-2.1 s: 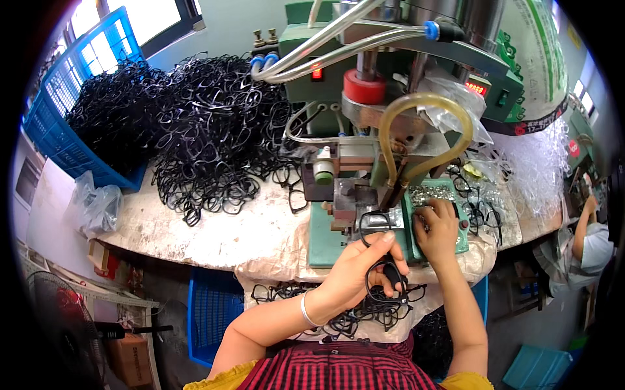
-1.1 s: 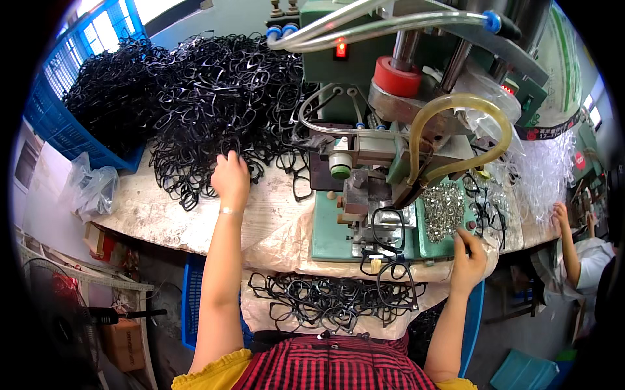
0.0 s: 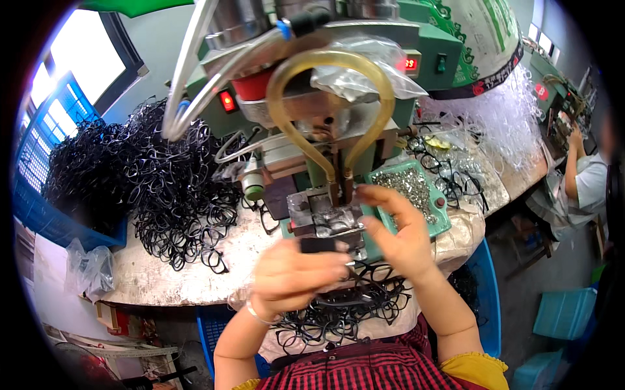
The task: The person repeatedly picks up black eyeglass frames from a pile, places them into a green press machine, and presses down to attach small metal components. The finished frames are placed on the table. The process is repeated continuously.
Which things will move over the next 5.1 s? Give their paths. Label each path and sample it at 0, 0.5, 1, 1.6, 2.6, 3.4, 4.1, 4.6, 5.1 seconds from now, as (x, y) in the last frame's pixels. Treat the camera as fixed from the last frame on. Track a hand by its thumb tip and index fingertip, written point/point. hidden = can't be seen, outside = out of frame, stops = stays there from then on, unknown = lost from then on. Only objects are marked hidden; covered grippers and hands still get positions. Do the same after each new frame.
black eyeglass frame: (317, 250) (357, 258) (365, 265) (365, 265) (365, 265) hidden hidden hidden hidden
black eyeglass frame: hidden hidden hidden (217, 222) (246, 250) (352, 262) stops
black eyeglass frame: hidden hidden hidden hidden hidden hidden (221, 387) (292, 367) (238, 231)
left hand: (328, 270)/(340, 265) (348, 275)/(362, 268) (172, 258)/(169, 251) (221, 224)/(219, 220) (236, 223)/(247, 228) (353, 271)/(388, 269) outside outside/(263, 382) (247, 218)/(250, 209)
right hand: (368, 219)/(370, 189) (395, 205)/(399, 197) (414, 193)/(415, 188) (439, 228)/(441, 223) (392, 220)/(395, 200) (387, 192)/(389, 186) (408, 192)/(405, 184) (394, 207)/(397, 188) (349, 210)/(364, 175)

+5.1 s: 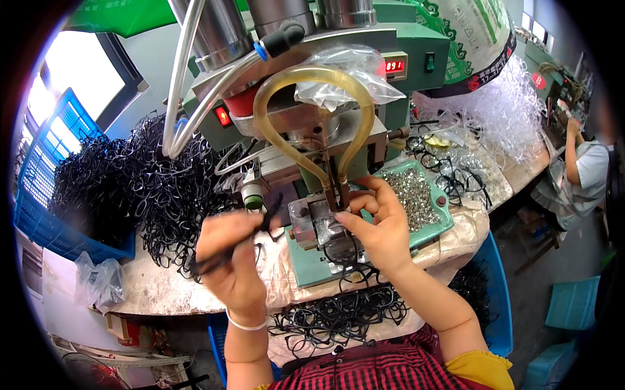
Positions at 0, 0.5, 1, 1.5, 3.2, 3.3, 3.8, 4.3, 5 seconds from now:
black eyeglass frame: (234, 244) (343, 256) (349, 265) (349, 265) hidden hidden hidden hidden hidden
black eyeglass frame: hidden hidden hidden hidden (342, 261) (344, 260) (355, 266) stops
black eyeglass frame: hidden hidden hidden hidden hidden hidden hidden (211, 270) (234, 256)
left hand: (242, 231)/(245, 222) (355, 272)/(361, 263) (281, 247)/(261, 231) (251, 184)/(246, 183) (345, 279)/(356, 266) (346, 277)/(357, 264) (262, 191)/(253, 182) (215, 257)/(211, 247) (216, 246)/(226, 247)
right hand: (343, 216)/(356, 179) (407, 207)/(409, 198) (413, 201)/(415, 196) (419, 194)/(417, 190) (409, 204)/(412, 197) (399, 207)/(402, 199) (408, 195)/(411, 192) (443, 217)/(443, 211) (383, 205)/(380, 197)

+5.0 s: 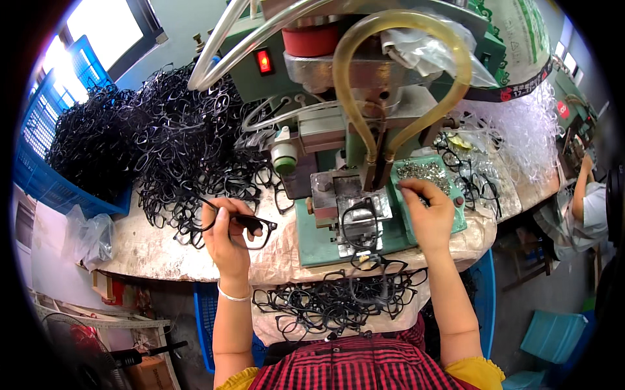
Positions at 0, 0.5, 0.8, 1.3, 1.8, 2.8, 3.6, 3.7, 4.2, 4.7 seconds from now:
black eyeglass frame: (237, 222) (217, 229) (224, 203) (350, 266) (360, 250) (375, 252) hidden hidden hidden hidden
black eyeglass frame: hidden hidden hidden hidden hidden (235, 187) (229, 209) (235, 210) (363, 249) (371, 256)
left hand: (222, 210)/(233, 212) (218, 213)/(238, 212) (241, 174)/(253, 155) (361, 238)/(368, 254) (377, 235)/(386, 252) (234, 190)/(237, 185) (241, 182)/(260, 183) (260, 194)/(279, 195) (378, 237)/(385, 256) (251, 258)/(251, 258)
right hand: (406, 194)/(405, 185) (377, 194)/(376, 190) (366, 200)/(386, 169) (431, 204)/(436, 195) (405, 171)/(407, 171) (445, 210)/(447, 205) (372, 201)/(389, 166) (374, 211)/(389, 169) (422, 199)/(426, 194) (449, 196)/(450, 193)

